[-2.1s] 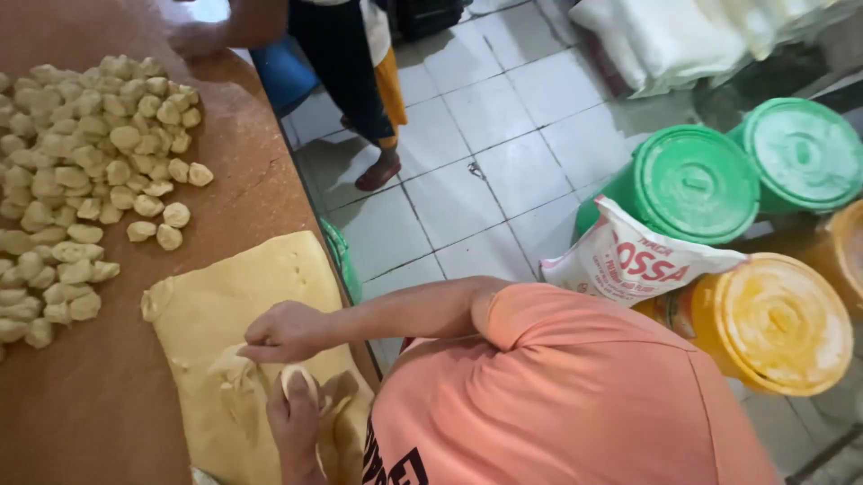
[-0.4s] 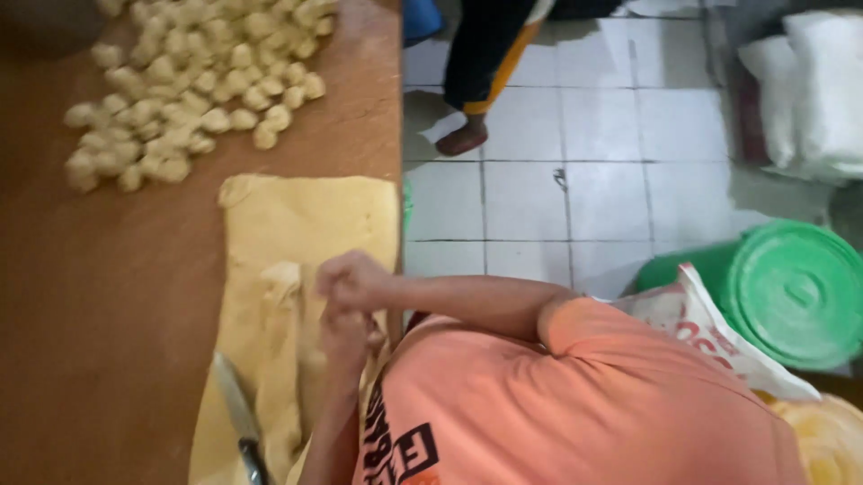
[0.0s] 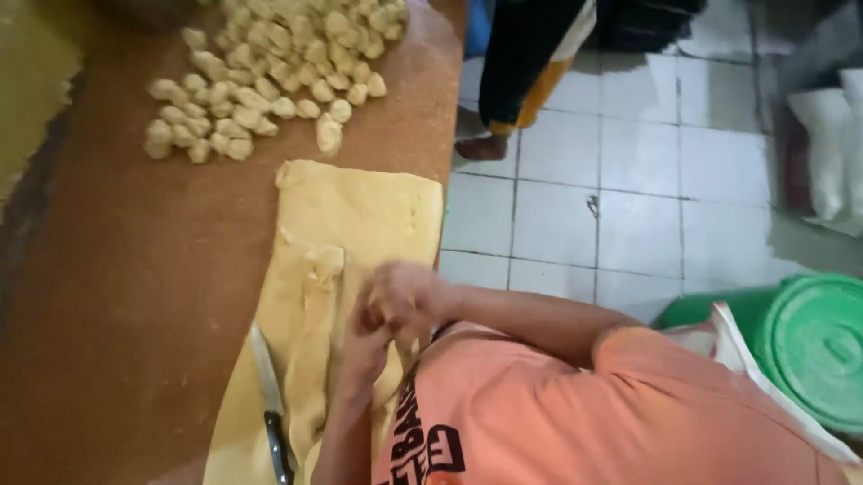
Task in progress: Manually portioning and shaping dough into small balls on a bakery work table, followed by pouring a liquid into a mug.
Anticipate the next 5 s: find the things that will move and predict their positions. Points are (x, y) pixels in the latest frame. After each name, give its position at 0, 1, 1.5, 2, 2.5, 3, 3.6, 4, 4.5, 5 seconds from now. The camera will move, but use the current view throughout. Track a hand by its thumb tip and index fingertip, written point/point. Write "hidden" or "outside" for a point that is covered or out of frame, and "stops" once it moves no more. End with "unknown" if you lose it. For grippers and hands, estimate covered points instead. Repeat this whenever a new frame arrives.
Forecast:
long dough strip: (394, 337) (356, 408) (349, 389) (329, 419) (393, 286) (398, 296) (401, 355) (404, 323) (410, 331) (384, 300)
left hand: (396, 315)/(380, 276) (391, 314)/(381, 306) (432, 314)/(434, 316) (366, 302)/(387, 314) (417, 311)/(408, 292) (362, 266)/(384, 265) (398, 316)/(386, 274) (381, 302)/(375, 279) (384, 314)/(364, 292) (377, 284)/(392, 288)
right hand: (381, 294)/(378, 289) (381, 311)/(397, 311) (363, 249)/(371, 231) (353, 307)/(359, 305) (380, 250)/(371, 235) (350, 255)/(368, 260) (377, 329)/(380, 318) (383, 266)/(396, 274) (420, 280)/(390, 297) (362, 247)/(355, 250)

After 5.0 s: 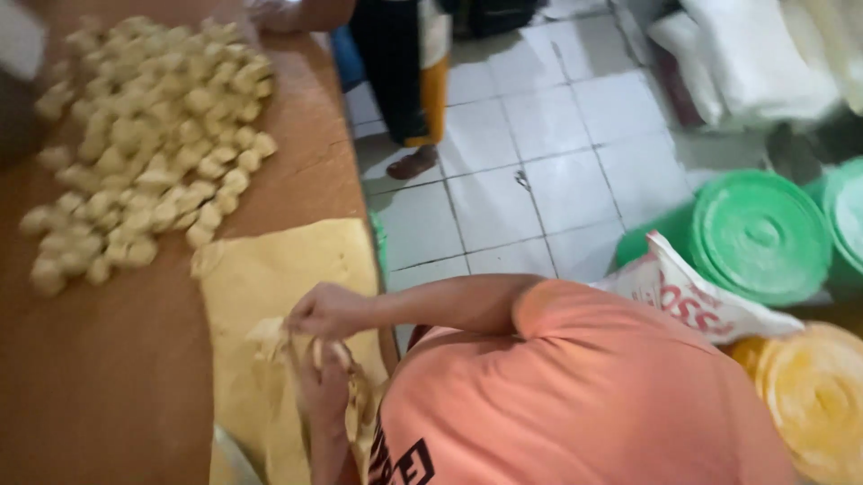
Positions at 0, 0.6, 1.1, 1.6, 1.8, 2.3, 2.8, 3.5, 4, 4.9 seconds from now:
long dough strip: (337, 364) (350, 381) (338, 326) (363, 360) (379, 351) (387, 357) (401, 348) (395, 327) (392, 311) (375, 321)
left hand: (327, 350)/(344, 346) (337, 347)/(361, 344) (372, 347)/(348, 328) (350, 352)/(340, 344) (374, 353)/(374, 362) (351, 354)/(343, 343) (404, 370)/(396, 332) (443, 306)/(429, 309) (382, 314)/(400, 309) (379, 332)/(382, 324)
right hand: (293, 324)/(288, 328) (315, 358)/(328, 347) (320, 322)/(311, 304) (303, 342)/(319, 344) (300, 300)/(306, 285) (316, 352)/(334, 339) (333, 307)/(313, 291) (336, 281)/(357, 272) (358, 300)/(377, 292) (360, 324)/(374, 317)

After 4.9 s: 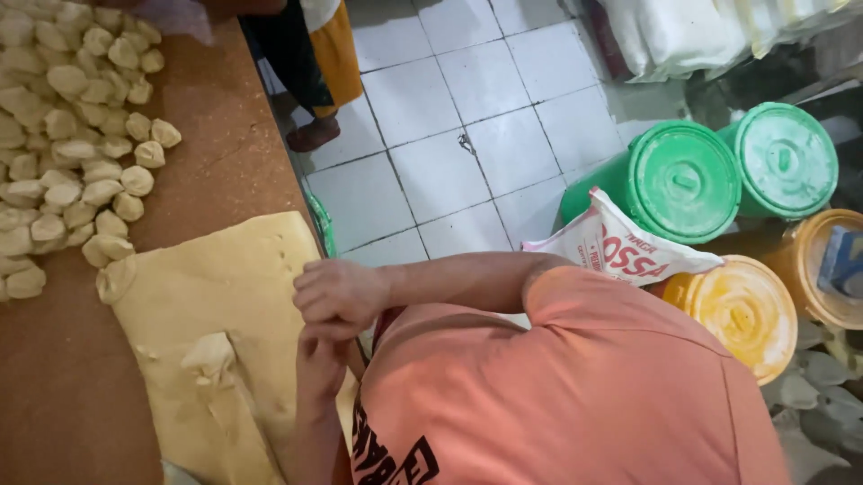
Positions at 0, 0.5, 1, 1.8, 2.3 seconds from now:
long dough strip: (328, 320) (320, 326) (338, 307) (388, 335) hidden
small dough ball: hidden hidden (240, 208) (178, 106) (178, 106)
left hand: (334, 328)/(336, 319) (318, 317)/(328, 330) (350, 306)/(339, 289) (352, 324)/(385, 335) (392, 424)/(405, 419)
right hand: (309, 339)/(325, 325) (272, 288)/(311, 285) (303, 244)/(276, 214) (352, 330)/(371, 318) (351, 347)/(322, 312)

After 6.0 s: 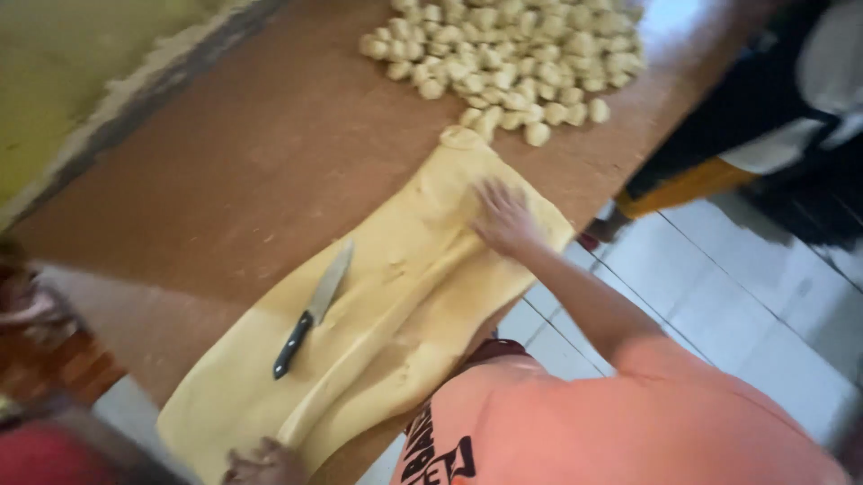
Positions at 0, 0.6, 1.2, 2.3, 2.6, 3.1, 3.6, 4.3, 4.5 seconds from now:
long dough strip: (378, 330) (393, 316) (446, 300) (550, 330) (559, 349) (528, 321) (571, 298) (516, 315) (516, 295)
left hand: (263, 439)/(230, 452) (255, 427)/(219, 443) (326, 386)/(304, 371) (515, 288)/(527, 284) (533, 300)/(533, 328) (474, 306)/(489, 277) (568, 331)/(541, 341) (489, 289)/(487, 284) (506, 275)/(498, 300)
right hand: (469, 221)/(476, 184) (482, 175)/(500, 137) (549, 194)/(555, 178) (571, 312)/(562, 303) (561, 322)/(554, 315) (560, 265)/(560, 266) (524, 210)/(530, 235) (511, 261)/(517, 273) (502, 233)/(509, 254)

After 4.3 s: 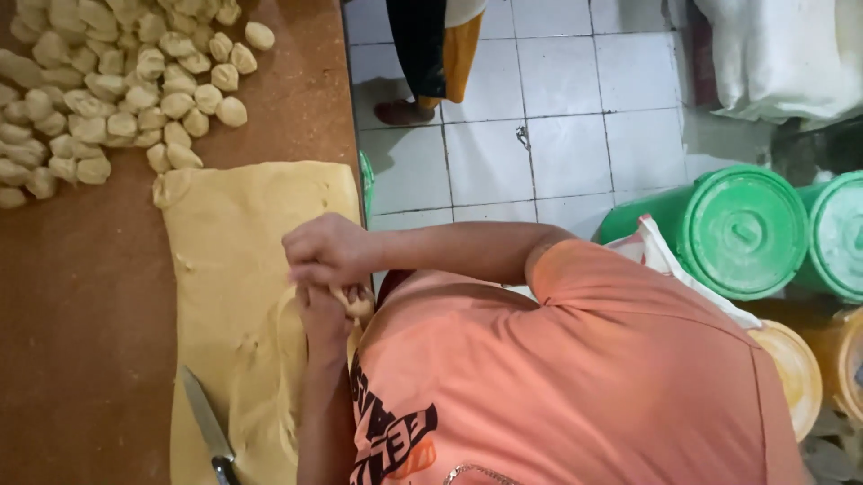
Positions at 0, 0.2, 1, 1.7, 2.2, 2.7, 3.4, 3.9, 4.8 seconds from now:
long dough strip: (348, 303) (326, 293) (344, 296) (347, 305) (298, 359) (285, 378) (291, 399) (296, 397) (336, 348)
left hand: (338, 279)/(332, 279) (320, 272)/(335, 296) (328, 285)/(324, 277) (330, 297)/(315, 274) (357, 312)/(350, 307) (339, 271)/(356, 280) (344, 298)/(325, 283) (359, 305)/(359, 323) (341, 343)/(344, 336)
right hand: (288, 277)/(311, 274) (272, 251)/(302, 256) (298, 277)/(306, 274) (310, 300)/(318, 299) (294, 242)/(286, 242) (301, 280)/(322, 272) (320, 315)/(332, 305) (273, 263)/(296, 251) (265, 298)/(276, 280)

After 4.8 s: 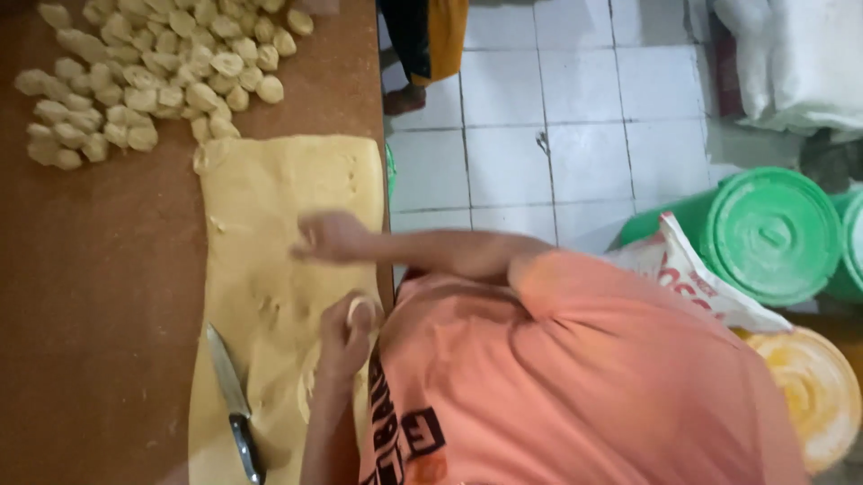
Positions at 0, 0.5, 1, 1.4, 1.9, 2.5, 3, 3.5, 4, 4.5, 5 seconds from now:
long dough strip: (357, 315) (316, 379) (360, 321) (359, 327) (372, 305) (366, 311) (355, 286) (359, 295) (368, 311) (366, 294) (385, 271)
left hand: (362, 310)/(365, 305) (327, 304)/(336, 296) (364, 317)/(356, 292) (347, 330)/(338, 300) (365, 281)/(387, 300) (331, 289)/(338, 285) (377, 306)/(362, 271) (336, 267)/(364, 280) (369, 286)/(351, 264) (368, 274)/(372, 291) (340, 269)/(346, 260)
right hand: (294, 262)/(304, 247) (295, 309)/(319, 299) (294, 235)/(289, 209) (301, 310)/(321, 298) (288, 227)/(306, 218) (307, 297)/(323, 290) (318, 245)/(310, 234) (309, 266)/(332, 266) (331, 311)/(346, 310) (305, 231)/(333, 230) (314, 267)/(336, 261)

